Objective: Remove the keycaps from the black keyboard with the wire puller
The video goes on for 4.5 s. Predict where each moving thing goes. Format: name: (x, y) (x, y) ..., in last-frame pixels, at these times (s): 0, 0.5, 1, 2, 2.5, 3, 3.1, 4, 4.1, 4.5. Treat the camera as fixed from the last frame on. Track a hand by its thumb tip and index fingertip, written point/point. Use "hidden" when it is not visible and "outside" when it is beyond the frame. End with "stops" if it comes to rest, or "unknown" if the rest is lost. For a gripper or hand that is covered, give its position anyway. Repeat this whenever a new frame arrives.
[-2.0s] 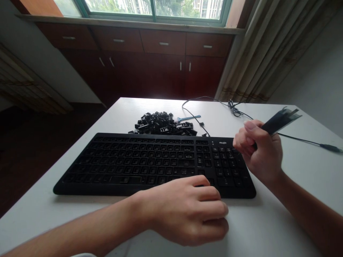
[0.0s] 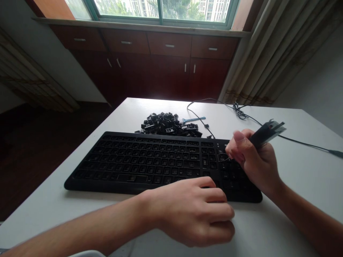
wire keycap puller with dark handle: (257, 140) (264, 133) (241, 120) (248, 121) (251, 128) (301, 107) (288, 115) (264, 120) (265, 120) (255, 120)
left hand: (229, 229)/(221, 228) (228, 228)/(218, 227) (226, 228)/(217, 226) (226, 161)/(223, 144) (225, 161)/(228, 140) (232, 153)/(225, 137) (232, 154)/(225, 137) (197, 131)/(203, 131) (192, 129)/(198, 128) (201, 135)/(203, 134)
right hand: (237, 135)/(243, 154) (245, 125)/(247, 146) (227, 116)/(238, 135) (230, 114)/(240, 137) (231, 118)/(236, 143) (261, 95)/(272, 130) (256, 102)/(270, 129) (241, 113)/(254, 133) (241, 113)/(254, 134) (234, 114)/(246, 134)

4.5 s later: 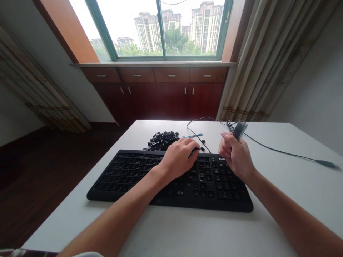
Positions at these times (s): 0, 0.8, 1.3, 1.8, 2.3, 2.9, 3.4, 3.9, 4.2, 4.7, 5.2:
wire keycap puller with dark handle: (236, 136) (231, 138) (229, 142) (229, 147) (245, 149) (250, 137) (246, 137) (241, 135) (237, 136) (235, 138) (244, 144)
black keycap: hidden hidden hidden hidden hidden (212, 170) (201, 152) (192, 147) hidden hidden hidden
left hand: (198, 150)/(200, 149) (214, 170)/(217, 170) (215, 171)/(217, 170) (219, 175)/(217, 162) (223, 179)/(225, 161) (216, 173)/(215, 170) (201, 153)/(205, 153) (191, 148)/(194, 146) (212, 165)/(213, 161) (221, 174)/(223, 164) (227, 171)/(227, 158)
right hand: (220, 132)/(232, 147) (216, 136)/(228, 151) (215, 139)/(223, 155) (214, 144)/(224, 160) (225, 141)/(231, 163) (231, 132)/(242, 149) (229, 133)/(239, 148) (225, 132)/(236, 148) (223, 131)/(233, 148) (220, 134)/(231, 149) (228, 138)/(235, 155)

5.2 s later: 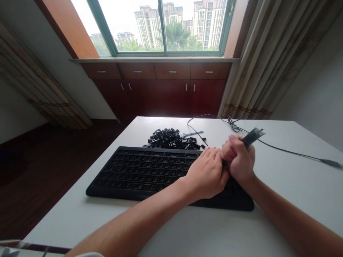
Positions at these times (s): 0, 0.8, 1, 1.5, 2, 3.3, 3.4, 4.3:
wire keycap puller with dark handle: (246, 142) (259, 142) (257, 138) (253, 134) (237, 132) (246, 133) (237, 133) (239, 138)
black keycap: hidden (222, 162) (216, 162) (209, 157) (191, 143) hidden hidden hidden
left hand: (228, 169)/(228, 156) (225, 168)/(224, 160) (219, 166)/(219, 162) (209, 159)/(209, 159) (191, 144)/(192, 145) (221, 174)/(223, 170) (221, 173)/(223, 169) (236, 171)/(229, 137)
right hand: (229, 136)/(237, 154) (236, 135)/(245, 153) (236, 131)/(247, 148) (233, 129)/(242, 145) (222, 129)/(233, 144) (231, 129)/(241, 145) (225, 130)/(236, 145) (223, 135)/(233, 153)

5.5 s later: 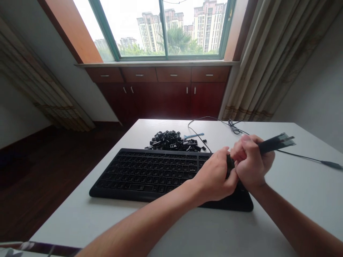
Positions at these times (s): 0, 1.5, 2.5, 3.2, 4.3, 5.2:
wire keycap puller with dark handle: (263, 148) (250, 132) (263, 139) (240, 135) (250, 144) (284, 151)
black keycap: (230, 161) (198, 145) hidden hidden hidden hidden
left hand: (237, 173)/(235, 153) (201, 147)/(202, 144) (238, 184)/(236, 170) (240, 185)/(236, 170) (241, 170)/(243, 154) (246, 173)/(239, 155)
right hand: (242, 136)/(247, 157) (231, 129)/(244, 144) (245, 134)/(254, 151) (226, 135)/(238, 147) (236, 137)/(241, 157) (267, 133)/(263, 159)

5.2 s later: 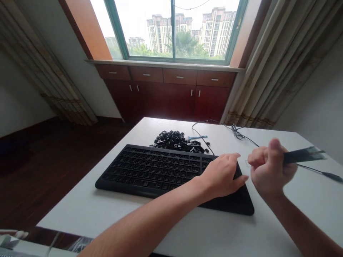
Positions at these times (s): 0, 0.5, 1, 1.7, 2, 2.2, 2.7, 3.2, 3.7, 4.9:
wire keycap puller with dark handle: (287, 158) (273, 149) (265, 150) (260, 146) (257, 144) (257, 142) (256, 142) (254, 149) (254, 153) (269, 146)
black keycap: hidden (232, 169) (203, 147) hidden hidden hidden hidden hidden hidden hidden
left hand: (248, 177)/(242, 160) (233, 173)/(231, 169) (204, 148)/(204, 145) (239, 181)/(235, 163) (239, 183)/(235, 167) (238, 182)/(234, 168) (238, 182)/(234, 171) (240, 184)/(235, 171) (247, 184)/(246, 169) (247, 181)/(243, 163)
right hand: (271, 139)/(266, 164) (258, 137)/(260, 159) (250, 138)/(255, 159) (244, 137)/(252, 157) (241, 137)/(251, 155) (241, 136)/(251, 154) (240, 138)/(250, 153) (238, 144)/(248, 161) (235, 150)/(247, 168) (246, 141)/(259, 162)

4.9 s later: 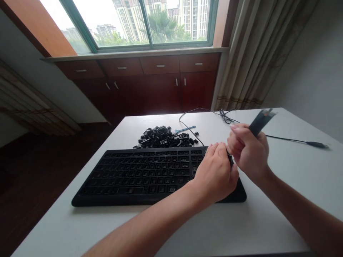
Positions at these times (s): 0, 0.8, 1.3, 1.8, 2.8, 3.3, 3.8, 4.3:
wire keycap puller with dark handle: (254, 129) (264, 126) (255, 127) (248, 127) (241, 130) (239, 132) (234, 137) (239, 139)
black keycap: hidden (218, 156) (179, 137) (176, 137) hidden hidden hidden hidden
left hand: (237, 166)/(232, 149) (223, 159)/(221, 155) (188, 135)/(189, 136) (180, 134)/(178, 136) (227, 186)/(223, 169) (227, 187)/(226, 170) (230, 188)/(226, 176) (230, 169)/(229, 138)
right hand: (231, 127)/(245, 147) (242, 121)/(255, 138) (235, 124)/(248, 139) (229, 125)/(241, 141) (223, 127)/(237, 144) (222, 128)/(233, 145) (216, 136)/(228, 153) (222, 135)/(231, 154)

